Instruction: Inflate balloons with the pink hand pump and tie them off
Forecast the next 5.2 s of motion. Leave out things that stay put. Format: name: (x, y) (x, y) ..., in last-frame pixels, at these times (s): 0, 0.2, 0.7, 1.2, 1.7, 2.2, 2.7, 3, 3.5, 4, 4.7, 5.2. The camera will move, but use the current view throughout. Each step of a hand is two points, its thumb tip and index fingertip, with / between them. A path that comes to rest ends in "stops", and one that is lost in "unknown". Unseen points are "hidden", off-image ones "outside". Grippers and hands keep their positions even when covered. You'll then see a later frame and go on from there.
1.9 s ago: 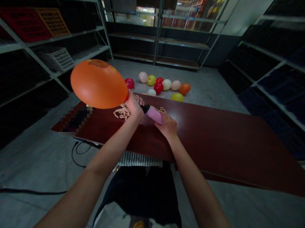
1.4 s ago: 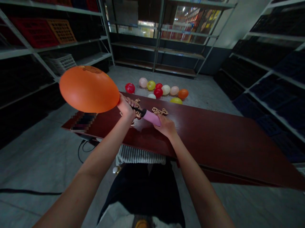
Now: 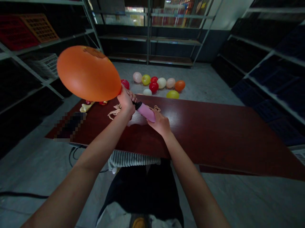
orange printed balloon: (89, 73) (72, 83) (13, 79) (81, 44) (92, 78) (47, 90) (28, 82) (60, 68) (89, 76) (43, 91) (63, 77) (97, 84)
pink hand pump: (144, 111) (142, 115) (139, 117) (149, 108) (146, 110) (141, 116) (143, 116) (146, 113) (146, 112) (139, 118) (146, 114) (149, 111)
left hand: (123, 84)/(127, 94) (109, 85)/(116, 98) (72, 79)/(82, 90) (118, 66)/(124, 78) (123, 85)/(127, 94) (92, 90)/(96, 99) (81, 82)/(87, 92) (104, 78)/(109, 88) (124, 85)/(127, 96) (91, 91)/(94, 100) (104, 82)/(109, 92) (128, 88)/(131, 96)
right hand: (149, 119)/(151, 110) (146, 122)/(148, 112) (145, 123)/(145, 114) (151, 118)/(155, 107) (150, 119)/(152, 109) (148, 122)/(148, 113) (149, 122)/(150, 114) (150, 120)/(153, 111) (149, 119)/(152, 110) (146, 124)/(147, 116) (150, 121)/(153, 113) (152, 118)/(154, 110)

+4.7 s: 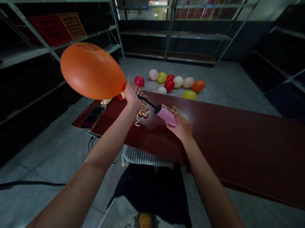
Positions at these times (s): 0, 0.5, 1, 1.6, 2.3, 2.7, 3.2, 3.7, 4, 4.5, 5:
orange printed balloon: (92, 71) (120, 79) (104, 71) (93, 58) (125, 71) (99, 70) (79, 54) (124, 69) (120, 73) (74, 84) (67, 75)
pink hand pump: (165, 115) (167, 112) (162, 113) (166, 113) (166, 110) (161, 114) (165, 114) (169, 111) (165, 112) (157, 118) (161, 118)
left hand: (127, 78)/(131, 88) (149, 85)/(151, 94) (133, 84)/(135, 91) (125, 72)/(128, 80) (150, 84)/(151, 91) (134, 80)/(134, 90) (119, 69)/(124, 78) (152, 80)/(155, 92) (148, 86)/(149, 94) (115, 88)/(117, 98) (112, 84)/(117, 95)
right hand: (167, 122)/(171, 114) (169, 119)/(173, 111) (165, 122)/(170, 112) (168, 120)/(173, 112) (168, 118)/(172, 109) (164, 122)/(168, 113) (167, 121)/(170, 114) (170, 120)/(174, 109) (167, 120)/(171, 111) (161, 124)/(164, 115) (165, 123)/(169, 115)

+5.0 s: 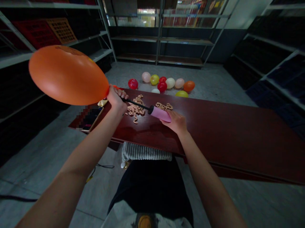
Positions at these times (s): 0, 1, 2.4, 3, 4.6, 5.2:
orange printed balloon: (69, 75) (82, 70) (93, 75) (81, 15) (83, 35) (122, 62)
pink hand pump: (158, 113) (157, 111) (158, 111) (167, 107) (172, 107) (168, 107)
left hand: (111, 84)/(115, 93) (119, 81)/(123, 90) (127, 80)/(129, 90) (134, 54)/(139, 70) (135, 54)/(142, 72) (152, 79)/(153, 89)
right hand: (161, 119)/(165, 111) (159, 119)/(162, 110) (160, 119)/(163, 109) (165, 115)/(168, 106) (171, 114)/(174, 109) (167, 115)/(171, 108)

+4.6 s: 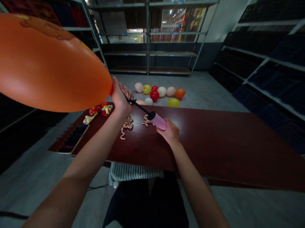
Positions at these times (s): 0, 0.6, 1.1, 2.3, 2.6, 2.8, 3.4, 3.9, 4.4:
orange printed balloon: (52, 65) (102, 82) hidden (93, 91) (75, 87) (82, 80) (112, 72) (79, 88) (79, 82)
pink hand pump: (158, 121) (155, 120) (148, 125) (149, 123) (146, 123) (150, 121) (157, 118) (144, 124) (148, 123)
left hand: (113, 75)/(122, 92) (135, 95)/(137, 104) unknown
right hand: (159, 127)/(162, 121) (156, 127)/(159, 120) (151, 131)/(155, 124) (152, 129)/(156, 122) (150, 129)/(153, 123) (151, 127)/(155, 120) (155, 125)/(160, 120) (148, 132)/(151, 123) (150, 130)/(153, 122)

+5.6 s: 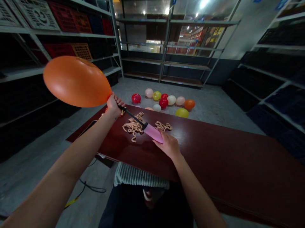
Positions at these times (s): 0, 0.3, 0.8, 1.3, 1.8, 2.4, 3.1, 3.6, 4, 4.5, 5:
orange printed balloon: (77, 82) (105, 85) (118, 96) (89, 84) (103, 83) (110, 94) (96, 87) (117, 89) (92, 88) (87, 75) (120, 91)
pink hand pump: (152, 132) (161, 129) (160, 129) (155, 131) (161, 129) (156, 130) (158, 130) (162, 127) (156, 129) (161, 128) (161, 127)
left hand: (115, 93)/(116, 101) (136, 92)/(137, 103) (145, 104)/(146, 113) (124, 98)/(123, 104) (136, 94)/(137, 103) (138, 105)/(138, 112) (129, 95)/(130, 103) (148, 102)/(150, 110) (127, 98)/(127, 104) (128, 89)/(130, 98) (148, 102)/(149, 109)
right hand: (156, 139)/(158, 130) (163, 136)/(166, 129) (162, 137)/(166, 129) (158, 139)/(160, 130) (162, 136)/(166, 130) (159, 137)/(163, 129) (161, 137)/(164, 130) (163, 135)/(168, 126) (161, 136)/(162, 129) (164, 136)/(166, 128) (164, 135)/(166, 126)

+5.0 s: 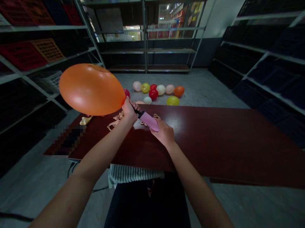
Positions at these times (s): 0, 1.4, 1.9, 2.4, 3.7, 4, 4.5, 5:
orange printed balloon: (92, 89) (92, 83) (63, 77) (21, 68) (29, 83) (45, 81) (78, 82) (39, 93)
pink hand pump: (148, 120) (151, 121) (143, 124) (146, 123) (142, 126) (147, 123) (148, 121) (142, 126)
right hand: (152, 128)/(153, 119) (153, 128)/(155, 118) (148, 132)/(150, 123) (150, 130)/(152, 122) (149, 131)/(148, 123) (151, 129)/(152, 122) (150, 128)/(153, 119) (148, 132)/(149, 123)

